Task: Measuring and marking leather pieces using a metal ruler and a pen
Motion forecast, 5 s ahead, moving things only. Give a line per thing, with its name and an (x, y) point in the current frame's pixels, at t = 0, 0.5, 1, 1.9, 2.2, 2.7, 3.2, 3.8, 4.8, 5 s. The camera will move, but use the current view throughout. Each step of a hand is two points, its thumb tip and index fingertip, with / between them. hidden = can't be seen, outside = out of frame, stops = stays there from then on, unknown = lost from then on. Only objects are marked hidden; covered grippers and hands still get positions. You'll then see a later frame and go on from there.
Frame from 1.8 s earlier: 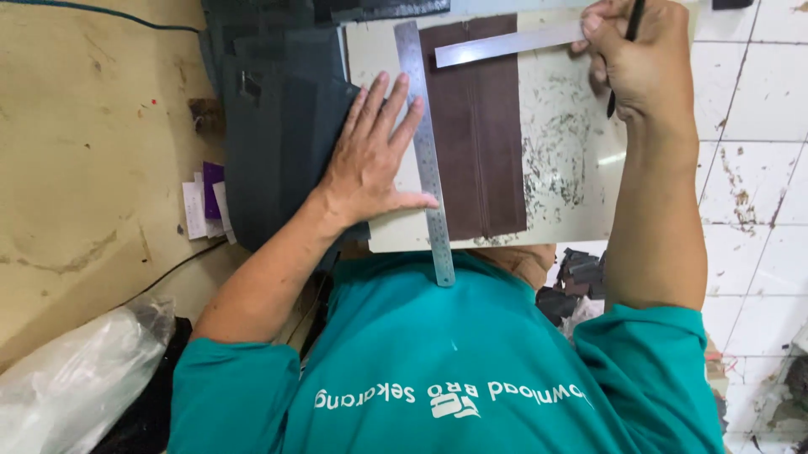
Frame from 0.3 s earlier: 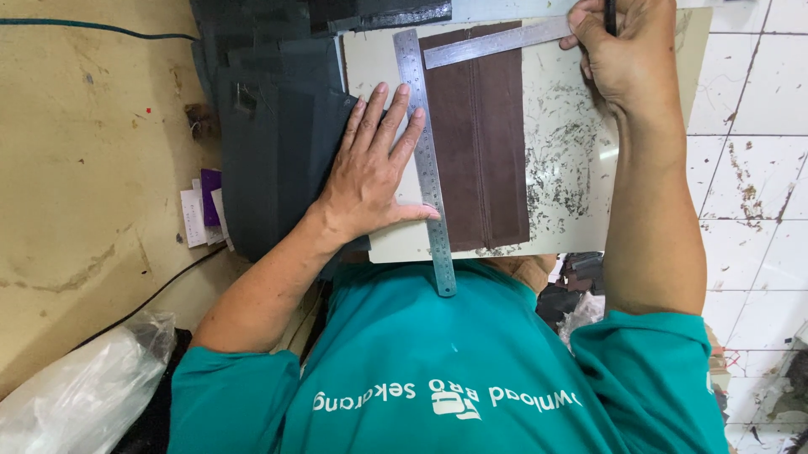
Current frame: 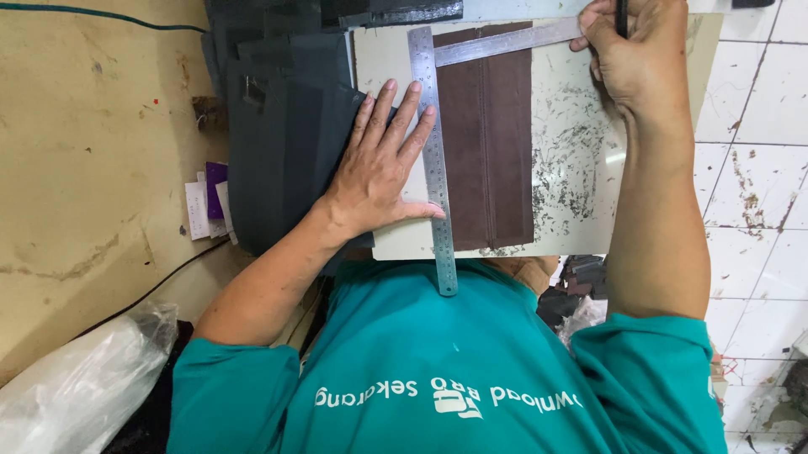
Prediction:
long steel ruler: (434, 161) (435, 161) (434, 160) (434, 161) (434, 161) (432, 174) (434, 183) stops
short steel ruler: (515, 40) (515, 40) (514, 41) (514, 41) (514, 40) (541, 220) (521, 241) stops
black pen: (621, 20) (622, 22) (621, 24) (620, 26) (620, 27) (633, 220) (605, 247) stops
right hand: (585, 14)/(587, 18) (585, 13)/(592, 17) (581, 14)/(594, 14) (580, 11)/(600, 4) (582, 14)/(593, 9) (594, 203)/(596, 204) (571, 232)/(573, 231) stops

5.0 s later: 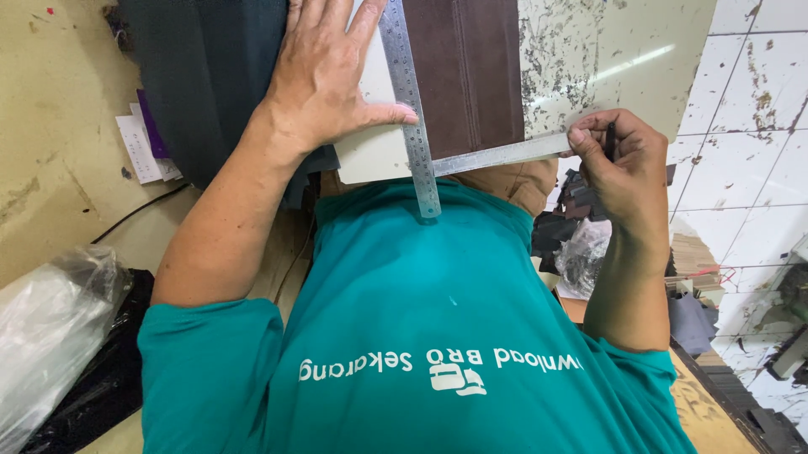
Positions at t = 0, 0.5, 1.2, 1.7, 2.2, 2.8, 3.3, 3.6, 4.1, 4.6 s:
long steel ruler: (407, 81) (407, 80) (407, 81) (407, 81) (405, 76) (407, 54) (409, 56) (409, 57) (414, 69) (416, 77)
short steel ruler: (511, 154) (511, 153) (511, 153) (510, 152) (555, 67) (517, 49) (566, 84) stops
black pen: (611, 145) (611, 144) (610, 144) (611, 143) (661, 131) outside outside outside (459, 129) (471, 206)
right hand: (572, 131)/(576, 129) (572, 131)/(576, 128) (572, 130)/(576, 128) (571, 130)/(576, 128) (626, 87)/(634, 90) outside outside outside (457, 130)/(448, 118) (468, 208)/(464, 196)

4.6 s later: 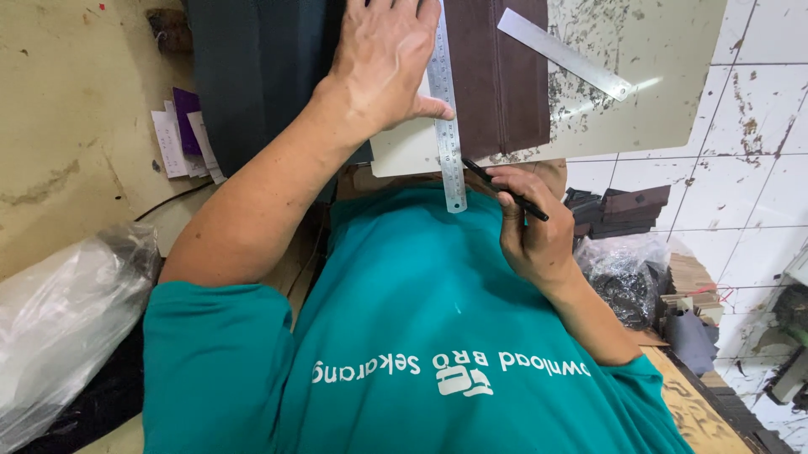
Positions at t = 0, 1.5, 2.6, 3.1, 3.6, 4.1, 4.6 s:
long steel ruler: (443, 81) (406, 74) stops
short steel ruler: (566, 55) (570, 66) (612, 34) stops
black pen: (506, 190) (623, 84) (557, 46) (572, 59) (568, 65) (572, 68) (565, 39)
brown leather piece: (499, 57) (511, 20) (446, 115) (449, 110) (448, 110) (445, 110) (463, 118)
left hand: (453, 112)/(425, 3) outside (491, 61)/(496, 49) (500, 50)/(498, 44) (498, 55)/(501, 44) (484, 77)/(491, 36) (448, 97)/(446, 79)
right hand: (503, 192)/(499, 182) (610, 84)/(612, 78) (543, 64)/(532, 16) (550, 44)/(521, 40) (539, 51)/(521, 48) (552, 57)/(534, 31) (548, 47)/(551, 34)

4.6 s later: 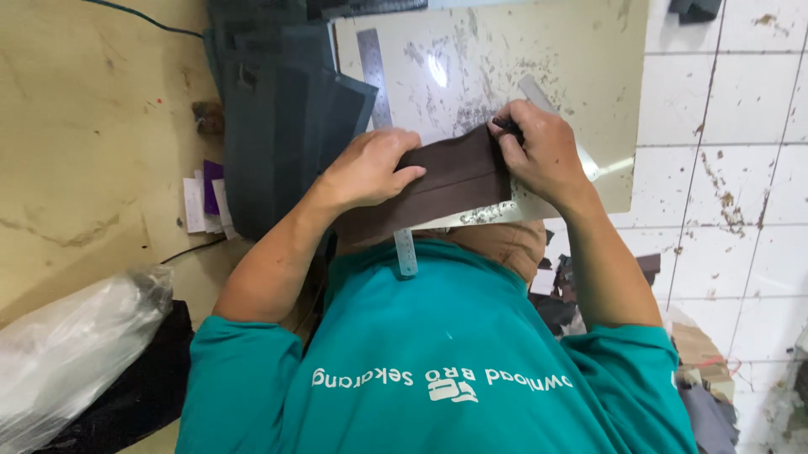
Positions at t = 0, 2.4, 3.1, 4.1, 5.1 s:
long steel ruler: (385, 132) (385, 132) (385, 132) (385, 132) (395, 149)
black pen: (508, 127) (551, 174) (549, 177) (547, 178) (464, 262)
brown leather piece: (429, 184) outside outside outside outside
left hand: (419, 169)/(418, 155) outside outside outside (353, 159)/(298, 108)
right hand: (495, 133)/(497, 124) (514, 155)/(521, 139) (510, 158)/(519, 143) (512, 164)/(517, 149) (417, 262)/(434, 225)

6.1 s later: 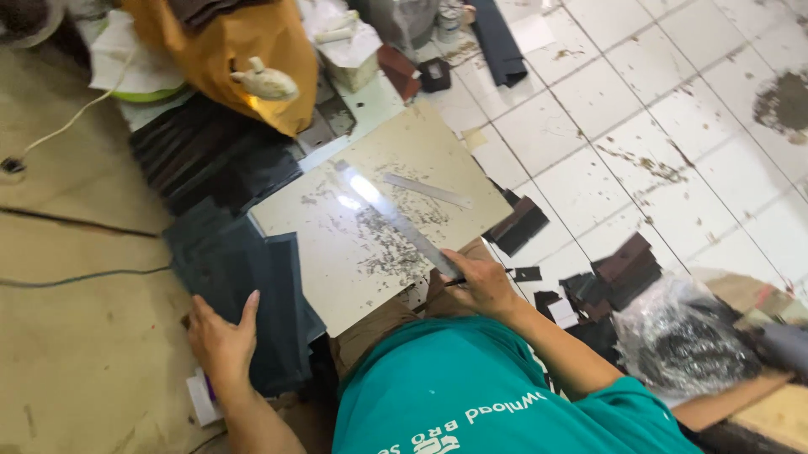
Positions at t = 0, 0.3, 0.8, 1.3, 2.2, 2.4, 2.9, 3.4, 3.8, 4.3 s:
long steel ruler: (399, 221) (393, 218) (391, 216) (391, 215) (394, 215) (395, 215) (402, 200) (404, 201) (356, 230) (339, 238)
black pen: (475, 277) (464, 275) (454, 273) (454, 277) (454, 278) (455, 278) (465, 268) (465, 271) (420, 300) (394, 311)
dark grey leather piece: (240, 309) (234, 322) (231, 301) (318, 231) (320, 231) (320, 230) (315, 216) (343, 216) (357, 214) (357, 214)
left hand: (255, 295)/(194, 296) (247, 296)/(173, 301) (214, 272)/(201, 265) (286, 221)/(280, 207) (297, 222)/(290, 216) (299, 222)/(290, 214) (369, 225)/(376, 225) (356, 263)/(324, 217) (356, 253)/(321, 217) (351, 249)/(316, 211)
right hand: (441, 279)/(441, 251) (439, 280)/(438, 252) (434, 280)/(434, 248) (432, 276)/(431, 250) (436, 277)/(434, 249) (438, 277)/(436, 249) (444, 263)/(443, 236) (445, 267)/(445, 239) (401, 292)/(399, 266) (376, 305)/(374, 273)

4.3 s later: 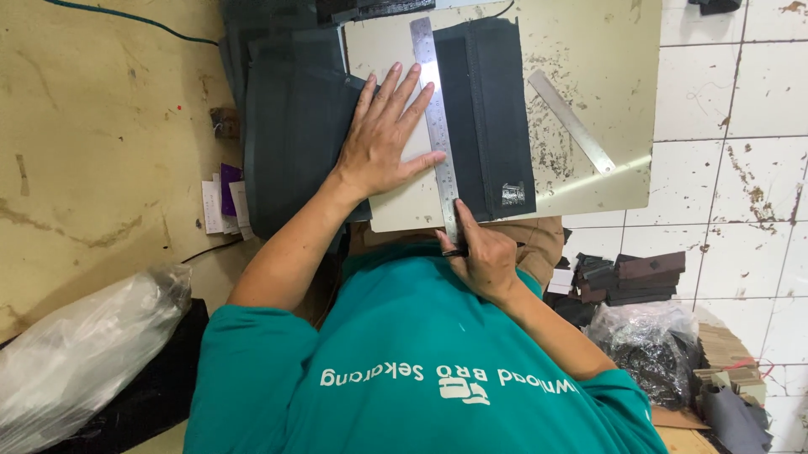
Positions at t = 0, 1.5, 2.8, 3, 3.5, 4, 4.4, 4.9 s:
long steel ruler: (439, 132) (441, 148) (440, 132) (440, 132) (467, 148) (549, 114) (549, 113) (545, 122)
black pen: (457, 252) (613, 179) (569, 220) (502, 252) (516, 265) (563, 241) (564, 245) (568, 248)
dark grey leather piece: (484, 120) (484, 120) (491, 110) (487, 110) (538, 66) (459, 152) (460, 151) (457, 100)
left hand: (445, 154)/(432, 83) (450, 170)/(448, 97) (527, 163)/(539, 152) (534, 153)/(535, 149) (579, 163)/(577, 168) (431, 217)/(462, 205) (465, 228)/(477, 218) (428, 34)/outside
right hand: (440, 233)/(459, 200) (594, 160)/(604, 161) (544, 212)/(554, 207) (485, 256)/(490, 245) (488, 264)/(500, 270) (528, 229)/(529, 239) (541, 228)/(531, 228) (542, 234)/(534, 236)

